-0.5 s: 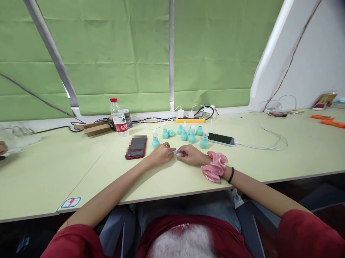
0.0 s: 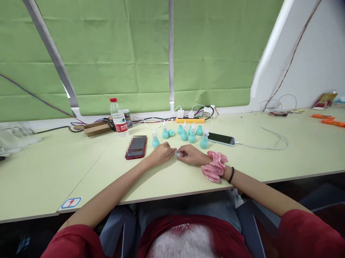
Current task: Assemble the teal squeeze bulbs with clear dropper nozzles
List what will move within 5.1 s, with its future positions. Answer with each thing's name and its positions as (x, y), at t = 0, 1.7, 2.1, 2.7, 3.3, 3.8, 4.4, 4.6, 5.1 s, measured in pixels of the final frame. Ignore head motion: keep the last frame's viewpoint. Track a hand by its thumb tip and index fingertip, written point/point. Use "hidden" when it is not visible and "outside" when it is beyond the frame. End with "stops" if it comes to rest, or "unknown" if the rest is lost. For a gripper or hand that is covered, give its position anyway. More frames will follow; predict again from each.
teal squeeze bulb: (171, 133) hidden (170, 135) (178, 144) (183, 147) (183, 148) (185, 149) (186, 146) (188, 140)
clear dropper nozzle: (177, 153) (168, 144) (169, 143) (164, 143) (171, 146) (172, 147) (175, 149) (177, 146) (182, 138)
small translucent cap: hidden (197, 168) (197, 168) (197, 168) (197, 168) (197, 168) (197, 168) (193, 164) (184, 158)
left hand: (175, 153)/(177, 152) (171, 147)/(170, 142) (172, 148)/(172, 139) (168, 142)/(170, 143) (171, 147)/(174, 145) (174, 148)/(175, 146) (179, 150)/(180, 145) (202, 171)/(207, 154) (189, 162)/(183, 158)

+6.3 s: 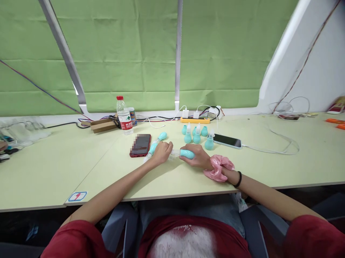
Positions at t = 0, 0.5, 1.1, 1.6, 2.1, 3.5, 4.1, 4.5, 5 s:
teal squeeze bulb: (187, 153) (186, 153) (186, 150) (176, 135) (172, 140) stops
clear dropper nozzle: (176, 153) (175, 152) (177, 148) (171, 129) stops
left hand: (172, 142)/(166, 152) (170, 141)/(166, 152) (172, 136)/(168, 150) (170, 146)/(172, 143) (165, 146)/(169, 144) (170, 146)/(172, 144) (177, 148)/(176, 145) (177, 147)/(176, 145) (175, 145)/(175, 148)
right hand: (181, 157)/(180, 153) (178, 157)/(180, 155) (179, 153)/(178, 151) (173, 133)/(173, 132) (172, 137)/(174, 135) (177, 152)/(175, 148) stops

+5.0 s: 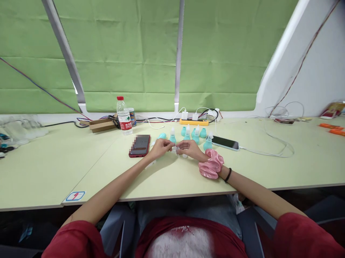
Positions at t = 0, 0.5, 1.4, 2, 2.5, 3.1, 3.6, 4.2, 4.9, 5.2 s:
clear dropper nozzle: (175, 148) (177, 147) (175, 148) (176, 145) (176, 144) (176, 143) (169, 139) (168, 139) (171, 142) (171, 142)
left hand: (175, 145)/(175, 149) (177, 146)/(177, 144) (178, 151)/(178, 146) (176, 144)/(176, 142) (179, 147)/(179, 139) (177, 142)/(179, 138) (174, 138)/(176, 137) (173, 140)/(173, 136) (176, 144)/(175, 138) (176, 143)/(176, 139)
right hand: (177, 153)/(177, 147) (177, 149)/(177, 146) (179, 150)/(179, 146) (179, 149)/(178, 143) (178, 150)/(178, 143) (179, 146)/(179, 141) (191, 139)/(187, 139) (193, 150)/(191, 146) (182, 149)/(177, 144) (182, 150)/(180, 147)

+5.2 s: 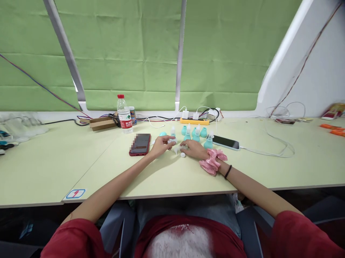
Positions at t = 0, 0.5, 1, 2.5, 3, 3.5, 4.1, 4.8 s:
teal squeeze bulb: (203, 133) (203, 133) (203, 133) (203, 133) hidden hidden (182, 146) (184, 148)
clear dropper nozzle: (171, 141) (172, 141) (171, 140) (156, 128) (167, 135) (170, 137) (174, 140) (176, 145)
left hand: (176, 142)/(176, 138) (177, 143)/(177, 138) (176, 143)/(176, 139) (161, 128)/(160, 130) (171, 138)/(170, 134) (175, 140)/(174, 135) (175, 138)/(172, 138) (178, 144)/(176, 144)

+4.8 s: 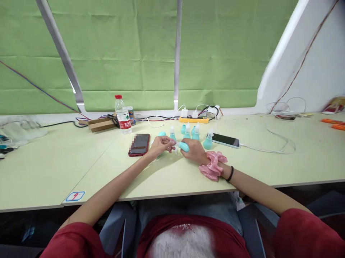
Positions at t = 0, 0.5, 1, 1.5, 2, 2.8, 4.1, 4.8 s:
teal squeeze bulb: (184, 147) (185, 149) (191, 142) (189, 144) (187, 143) (188, 148) (192, 147) hidden
clear dropper nozzle: (176, 144) (177, 148) (185, 135) (183, 138) (179, 141) (178, 144) (192, 137) hidden
left hand: (177, 143)/(176, 143) (180, 148)/(179, 146) (172, 146)/(181, 141) (176, 149)/(180, 148) (174, 138)/(174, 136) (175, 144)/(176, 141) (172, 149)/(172, 149) (172, 150)/(174, 150)
right hand: (183, 149)/(181, 146) (182, 156)/(180, 154) (187, 141)/(188, 142) (183, 143)/(187, 147) (183, 147)/(185, 149) (183, 151)/(189, 152) (189, 140)/(192, 135) (184, 141)/(180, 138)

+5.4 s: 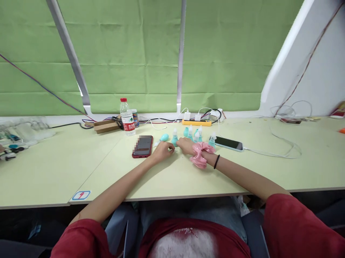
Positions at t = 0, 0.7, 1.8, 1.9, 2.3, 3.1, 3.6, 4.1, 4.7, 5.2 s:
left hand: (173, 151)/(176, 150) (179, 151)/(178, 149) (181, 150)/(181, 148) (181, 150)/(181, 147) (181, 149)/(183, 146) (180, 145)/(181, 144) (180, 146)/(176, 144) (182, 147)/(177, 146) (182, 147)/(181, 145) (181, 147)/(182, 146)
right hand: (177, 148)/(177, 146) (182, 153)/(181, 150) stops

